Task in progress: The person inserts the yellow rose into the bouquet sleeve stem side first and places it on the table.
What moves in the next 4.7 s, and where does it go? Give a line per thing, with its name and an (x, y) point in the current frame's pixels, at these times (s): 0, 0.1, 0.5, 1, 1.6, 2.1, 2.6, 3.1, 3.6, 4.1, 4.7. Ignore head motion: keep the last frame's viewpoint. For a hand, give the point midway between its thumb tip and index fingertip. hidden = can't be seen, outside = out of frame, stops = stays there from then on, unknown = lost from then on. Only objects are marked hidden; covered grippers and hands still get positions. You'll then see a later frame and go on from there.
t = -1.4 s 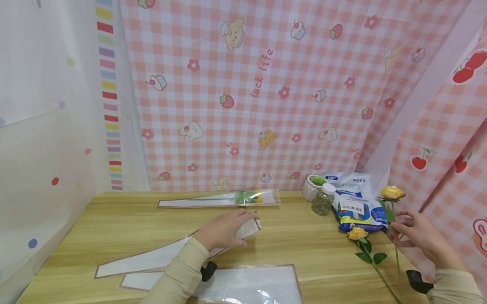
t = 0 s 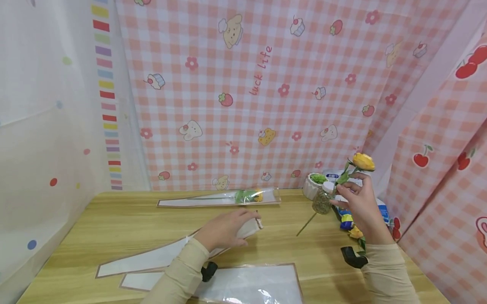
yellow rose with stem: (339, 186) (336, 186) (323, 188) (315, 187) (302, 192) (297, 191) (293, 193) (282, 197) (281, 200) (279, 202) (275, 203)
left hand: (252, 226) (253, 226) (253, 226) (255, 227) (255, 225) (256, 224) (256, 224) (255, 222) (254, 220) (255, 217) (254, 215)
right hand: (339, 179) (336, 178) (327, 178) (319, 178) (306, 181) (299, 185) (295, 187) (282, 193) (280, 195) (276, 198) (273, 200)

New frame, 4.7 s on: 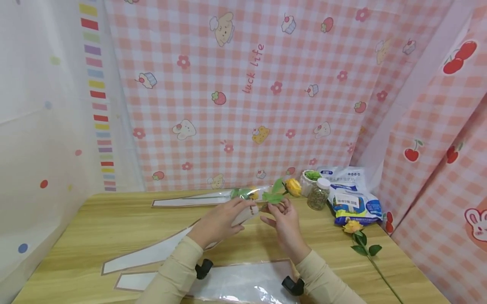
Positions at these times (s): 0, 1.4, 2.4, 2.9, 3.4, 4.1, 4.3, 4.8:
yellow rose with stem: (269, 200) (264, 202) (259, 207) (254, 209) (255, 210) (258, 206) (260, 205) (248, 211)
clear tapered bouquet sleeve: (177, 245) (179, 230) (181, 227) (180, 223) (184, 226) (183, 227) (191, 224) (194, 222)
left hand: (249, 213) (243, 200) (245, 205) (244, 204) (248, 208) (226, 213) stops
right hand: (268, 197) (264, 204) (280, 192) (269, 196) (269, 198) (277, 194) stops

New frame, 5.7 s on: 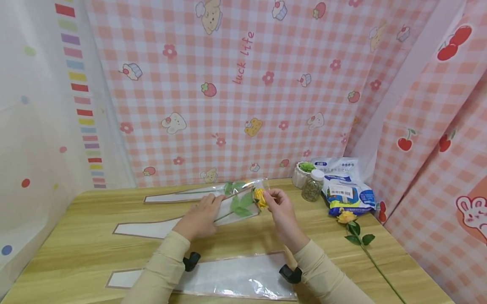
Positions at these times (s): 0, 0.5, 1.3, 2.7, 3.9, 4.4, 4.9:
yellow rose with stem: (237, 209) (233, 210) (226, 210) (229, 209) stops
clear tapered bouquet sleeve: (186, 220) (187, 220) (186, 220) (211, 210) stops
left hand: (223, 209) (225, 209) (224, 206) (206, 207) (190, 206) (197, 208) (189, 253)
right hand: (263, 191) (257, 193) (258, 192) (261, 198) (273, 192) (255, 232) (268, 252)

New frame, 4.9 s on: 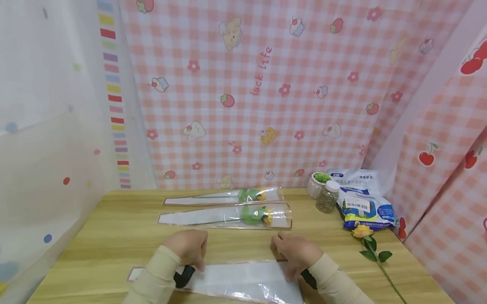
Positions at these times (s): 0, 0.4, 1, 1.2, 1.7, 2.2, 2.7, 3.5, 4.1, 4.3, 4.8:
clear tapered bouquet sleeve: (224, 279) (224, 271) (222, 262) (222, 260) (220, 258) (218, 259) (219, 253) (209, 257) (208, 250) (207, 253) (208, 246)
left hand: (203, 253) (197, 258) (196, 255) (195, 254) (194, 253) (194, 253) (217, 236) (252, 245) (256, 245) (263, 247) (253, 240)
right hand: (279, 259) (281, 254) (286, 253) (284, 246) (275, 223) (271, 232) (272, 231) (261, 230) (259, 233) (255, 232) (258, 238)

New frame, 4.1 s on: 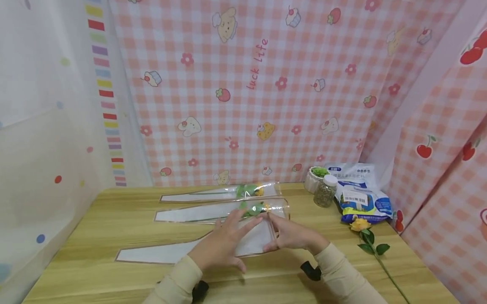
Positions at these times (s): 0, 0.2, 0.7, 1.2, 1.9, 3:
clear tapered bouquet sleeve: (205, 247) (204, 251) (205, 243) (205, 244) (196, 255) (190, 256)
right hand: (257, 229) (253, 229) (256, 234) (258, 233) (268, 229) (362, 227)

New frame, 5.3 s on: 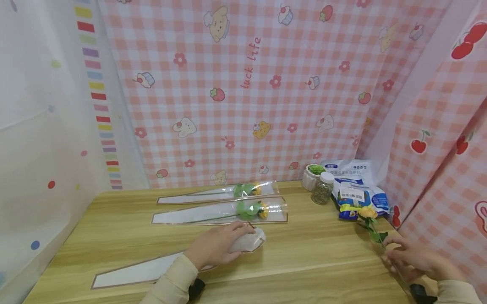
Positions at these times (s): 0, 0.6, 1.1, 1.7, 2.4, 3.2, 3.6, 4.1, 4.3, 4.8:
yellow rose with stem: (381, 243) (382, 221) (376, 207) (371, 193) (360, 182) (345, 178) (340, 179) (331, 182) (327, 182) (317, 187)
right hand: (376, 246) (373, 222) (368, 207) (363, 195) (351, 185) (336, 179) (333, 179) (323, 182) (318, 184) (307, 188)

